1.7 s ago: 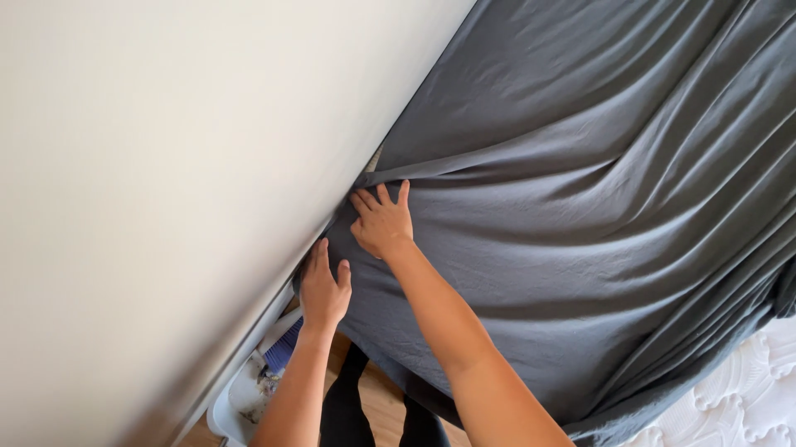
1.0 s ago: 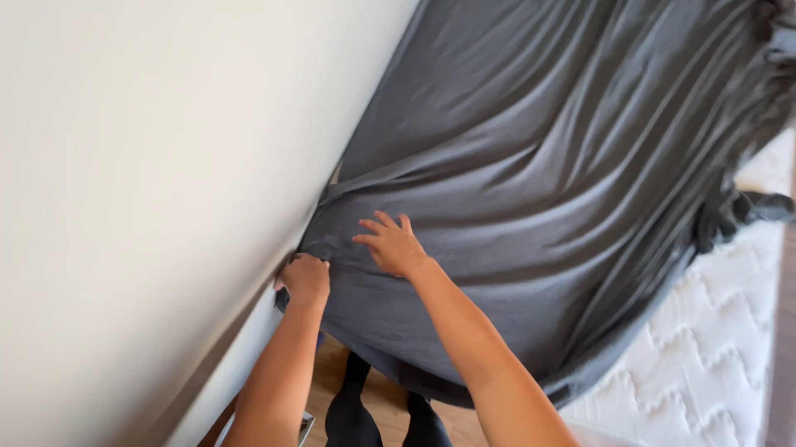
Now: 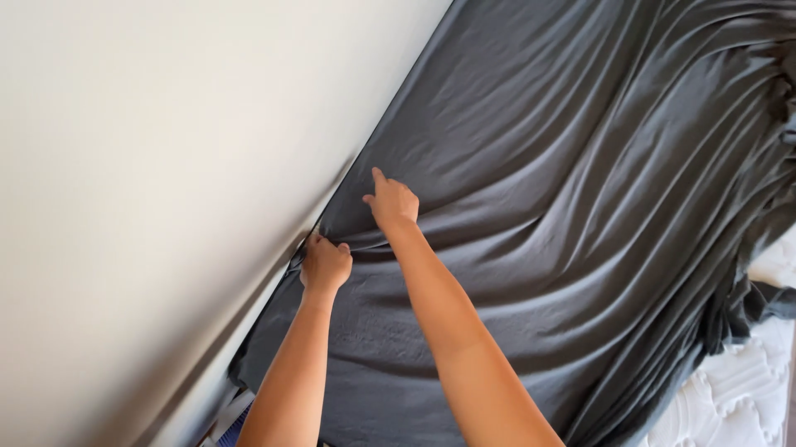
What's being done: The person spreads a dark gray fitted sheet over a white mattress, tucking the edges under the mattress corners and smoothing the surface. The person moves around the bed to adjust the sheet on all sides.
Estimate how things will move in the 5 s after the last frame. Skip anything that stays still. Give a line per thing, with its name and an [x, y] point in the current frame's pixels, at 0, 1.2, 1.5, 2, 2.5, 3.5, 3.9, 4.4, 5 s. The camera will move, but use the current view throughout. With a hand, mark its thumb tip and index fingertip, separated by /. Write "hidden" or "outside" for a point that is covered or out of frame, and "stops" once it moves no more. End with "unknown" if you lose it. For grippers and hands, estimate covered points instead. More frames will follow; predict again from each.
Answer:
dark gray fitted sheet: [547, 211] [546, 168] [545, 183] [543, 190] [546, 169] [541, 161] [535, 161] [541, 157] [553, 197]
left hand: [341, 246]/[327, 244] [367, 234]/[342, 217] [369, 223]/[342, 201] [365, 220]/[345, 198] [372, 214]/[346, 189] [371, 218]/[346, 187] [373, 218]/[349, 189] [373, 224]/[349, 196] [366, 219]/[343, 194]
right hand: [368, 199]/[377, 173] [354, 187]/[352, 173] [373, 193]/[358, 178] [348, 199]/[345, 185] [385, 135]/[389, 112] [365, 148]/[371, 141] [363, 159]/[360, 144] [357, 173]/[353, 162] [394, 232]/[375, 224]

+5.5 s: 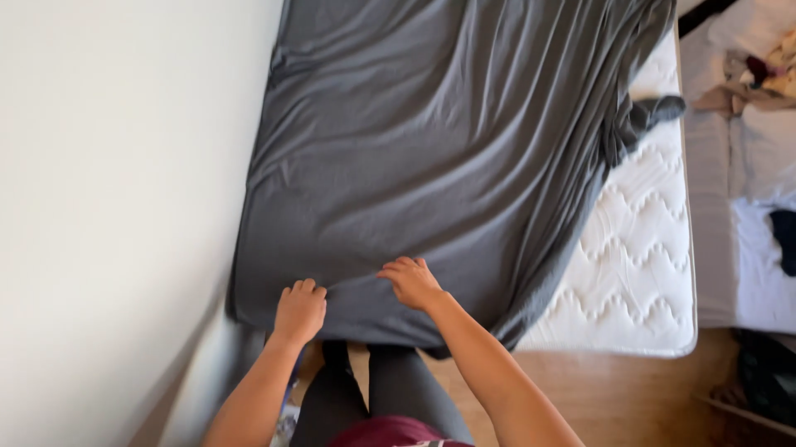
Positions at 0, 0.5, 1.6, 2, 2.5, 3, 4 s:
dark gray fitted sheet: [429, 143] [421, 203] [421, 252] [441, 244] [481, 240] [525, 248] [564, 239]
left hand: [322, 301]/[320, 297] [330, 361]/[327, 348] [426, 360]/[427, 366] [471, 354]/[464, 354] [598, 342]/[573, 324] [636, 332]/[627, 350] [652, 300]/[639, 299]
right hand: [397, 282]/[382, 277] [448, 327]/[428, 320] [544, 342]/[547, 337] [566, 348]/[559, 337] [617, 326]/[608, 322] [635, 287]/[632, 286] [717, 285]/[678, 290]

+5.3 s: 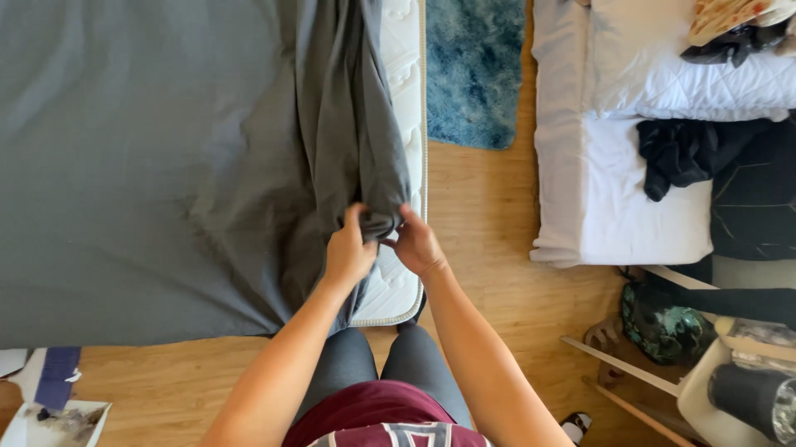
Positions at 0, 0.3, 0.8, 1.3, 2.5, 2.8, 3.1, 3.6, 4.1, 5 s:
dark gray fitted sheet: [199, 161] [217, 169] [307, 176] [326, 218] [265, 248] [264, 250] [265, 237] [183, 232] [187, 206] [5, 184]
left hand: [368, 241]/[363, 211] [424, 271]/[412, 261] [424, 269]/[403, 243] [421, 301]/[416, 293] [343, 326]/[347, 332] [357, 359]/[359, 377] [332, 347]/[337, 356] [192, 335]/[194, 336] [116, 330]/[126, 338] outside
right hand: [404, 205]/[389, 198] [415, 195]/[420, 181] [486, 222]/[495, 213] [507, 258]/[501, 247] [412, 311]/[424, 312] [425, 329]/[432, 326] [421, 307]/[422, 303] [306, 313]/[310, 309] [259, 323]/[262, 318] outside/[4, 330]

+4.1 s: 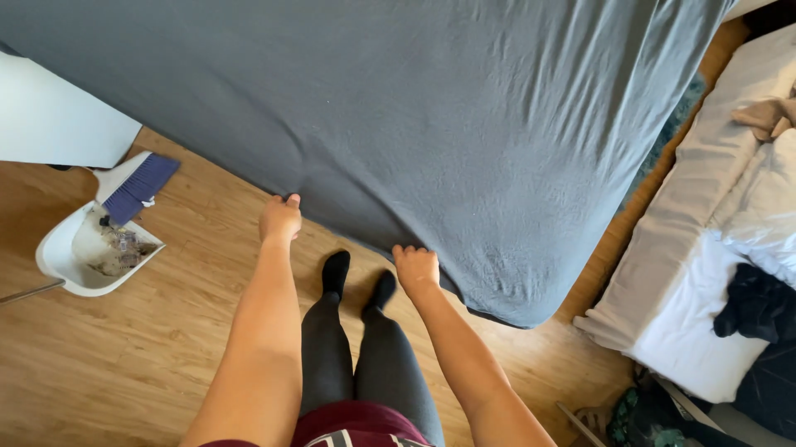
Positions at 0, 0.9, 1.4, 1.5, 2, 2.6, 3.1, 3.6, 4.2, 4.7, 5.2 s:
dark gray fitted sheet: [410, 124] [343, 24] outside outside outside outside outside outside [284, 59] [326, 52] [328, 27]
left hand: [294, 197]/[288, 207] [38, 116]/[51, 119] outside/[23, 48] [14, 28]/[19, 36] outside outside [4, 23]/[8, 26] outside [33, 36]/[35, 48] outside outside/[19, 39]
right hand: [400, 258]/[404, 256] [211, 141]/[227, 145] [201, 143]/[214, 141] [200, 141]/[212, 145] [166, 151]/[171, 158] [194, 181]/[204, 188] [159, 109]/[169, 94] [125, 80]/[135, 81] [194, 153]/[203, 141] [180, 170]/[186, 162] [103, 94]/[107, 93]

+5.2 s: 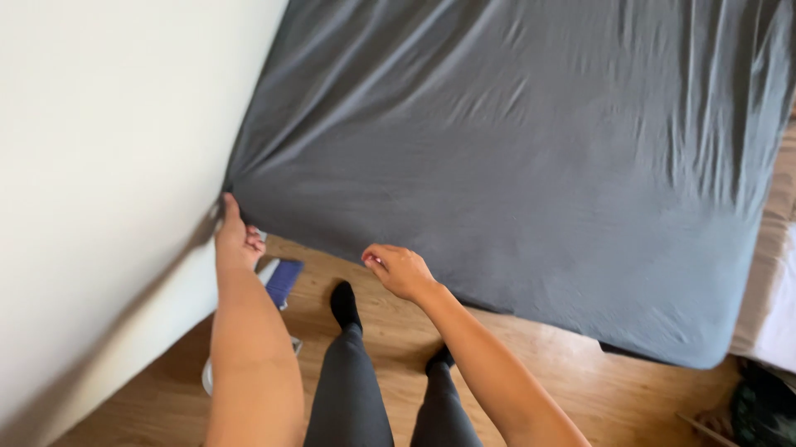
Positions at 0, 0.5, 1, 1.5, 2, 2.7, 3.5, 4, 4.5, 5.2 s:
dark gray fitted sheet: [516, 155] [509, 122] [518, 144] [518, 144] [518, 144] [518, 144] [518, 144] [518, 144] [518, 144] [790, 9]
left hand: [225, 190]/[250, 219] [230, 206]/[232, 211] [221, 226]/[222, 231] [379, 238]/[374, 238] [559, 312]/[556, 310] [665, 308]/[649, 306] [757, 328]/[739, 328] outside outside outside
right hand: [370, 265]/[367, 261] [327, 235]/[325, 232] [367, 256]/[363, 249] [467, 269]/[461, 261] [645, 357]/[636, 349] [737, 363]/[728, 357] outside outside outside outside

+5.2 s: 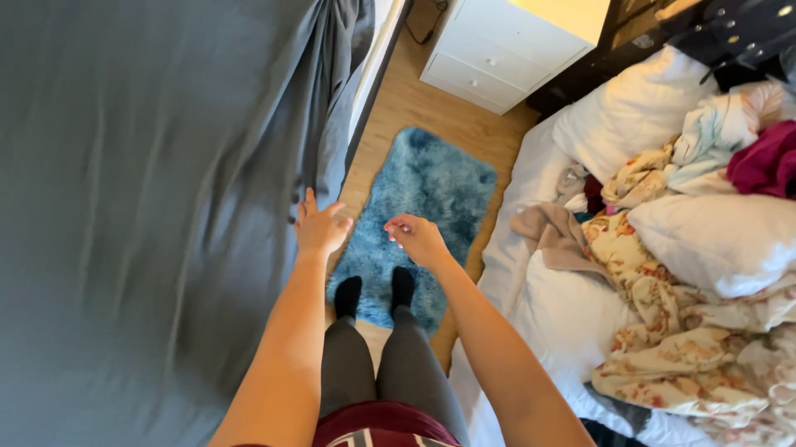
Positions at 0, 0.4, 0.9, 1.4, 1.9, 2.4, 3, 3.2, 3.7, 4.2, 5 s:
dark gray fitted sheet: [155, 205] [192, 241] [201, 284] [199, 300] [161, 323] [169, 304] [180, 208] [180, 208] [180, 208] [180, 208] outside
left hand: [350, 221]/[341, 208] [375, 222]/[385, 208] [297, 264]/[284, 253] [268, 268]/[266, 261] [272, 295]/[259, 304] [285, 294]/[286, 300] [306, 224]/[297, 232] [339, 181]/[334, 191] [418, 72]/[412, 66] [419, 27]/[423, 23] outside
right hand: [392, 231]/[388, 230] [396, 177]/[363, 209] [378, 232]/[385, 227] [405, 244]/[425, 234] [355, 250]/[357, 243] [352, 236]/[351, 235] [383, 177]/[380, 179] [408, 133]/[402, 134] [473, 29]/[467, 36] outside outside

